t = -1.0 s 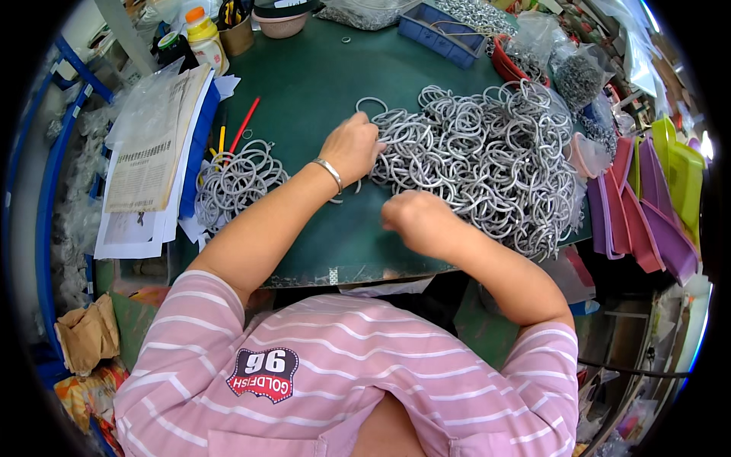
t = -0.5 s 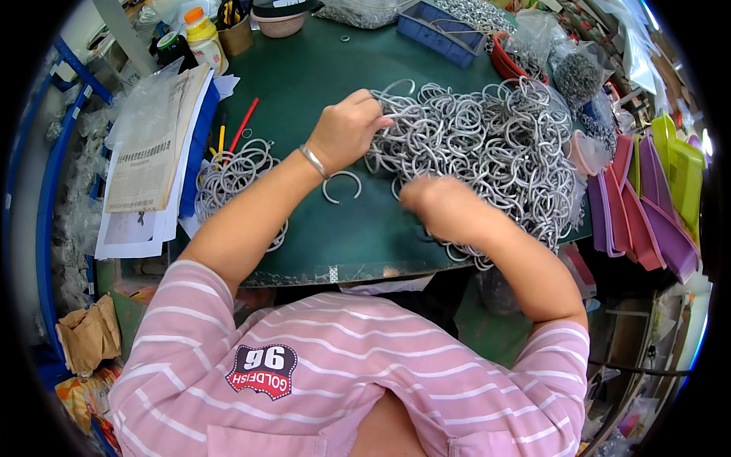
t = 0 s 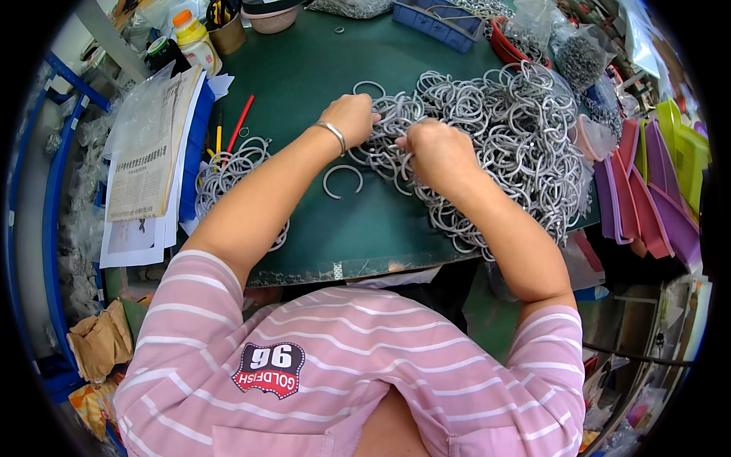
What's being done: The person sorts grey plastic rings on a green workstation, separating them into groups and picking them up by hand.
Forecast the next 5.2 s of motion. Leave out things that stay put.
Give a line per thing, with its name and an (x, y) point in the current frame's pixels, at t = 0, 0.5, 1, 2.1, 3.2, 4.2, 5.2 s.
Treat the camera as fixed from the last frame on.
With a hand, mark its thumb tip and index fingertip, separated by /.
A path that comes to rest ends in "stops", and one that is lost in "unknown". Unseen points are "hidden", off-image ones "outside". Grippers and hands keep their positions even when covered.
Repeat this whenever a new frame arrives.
large tangled pile of grey rings: (485, 149) (487, 151) (482, 159) (481, 171) (481, 171) (481, 171) (494, 169)
stacked bunch of grey rings: hidden hidden (378, 114) (332, 175) (364, 188) (379, 212) (403, 169)
grey open plastic ring: (343, 182) (343, 182) (343, 182) (343, 182) (381, 202) hidden hidden
grey open plastic ring: (412, 178) (412, 178) (412, 178) (412, 178) (412, 178) (390, 226) hidden
left hand: (378, 116)/(364, 115) (356, 122)/(351, 122) (375, 117)/(372, 112) (334, 185)/(330, 179) (373, 205)/(368, 199) (379, 224)/(377, 213) (411, 147)/(413, 141)
right hand: (411, 144)/(422, 145) (434, 183)/(432, 167) (406, 218)/(406, 217) (442, 281)/(441, 273) (451, 306)/(452, 296) (459, 232)/(463, 232) (459, 250)/(462, 244)

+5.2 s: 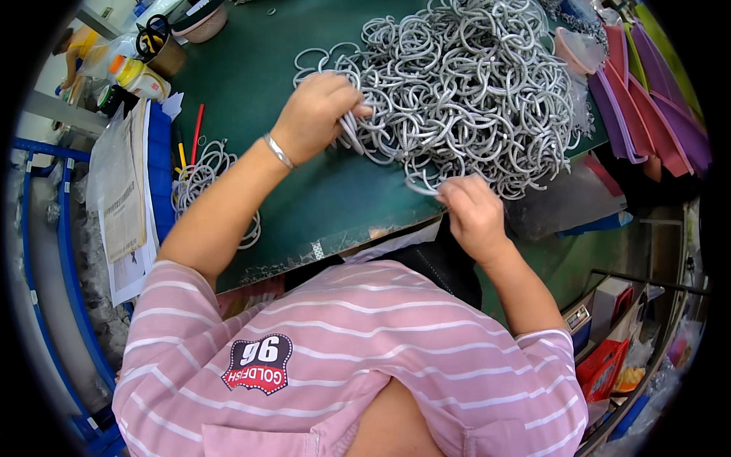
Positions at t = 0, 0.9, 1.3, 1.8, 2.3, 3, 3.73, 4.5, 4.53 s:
large tangled pile of grey rings: (457, 97) (447, 96) (448, 103) (445, 101) (445, 97) (455, 94) (460, 86) (450, 84) (449, 84)
stacked bunch of grey rings: (352, 126) (338, 59) (304, 64) (279, 90) (275, 100) (351, 124) (320, 55) (309, 110) (306, 110)
grey open plastic ring: (425, 182) (418, 199) (407, 211) (408, 196) (448, 184) (437, 195) (391, 109) (385, 72) (382, 71)
left hand: (354, 100)/(353, 94) (339, 52)/(346, 45) (309, 58)/(308, 56) (295, 74)/(291, 85) (285, 94)/(285, 93) (349, 101)/(356, 98) (302, 38)/(321, 26) (311, 90)/(307, 83) (308, 91)/(303, 85)
right hand: (443, 198)/(443, 190) (433, 207)/(435, 201) (422, 206)/(426, 197) (429, 195)/(429, 189) (466, 181)/(460, 166) (455, 179)/(455, 172) (404, 101)/(393, 91) (381, 71)/(374, 68) (380, 66)/(375, 65)

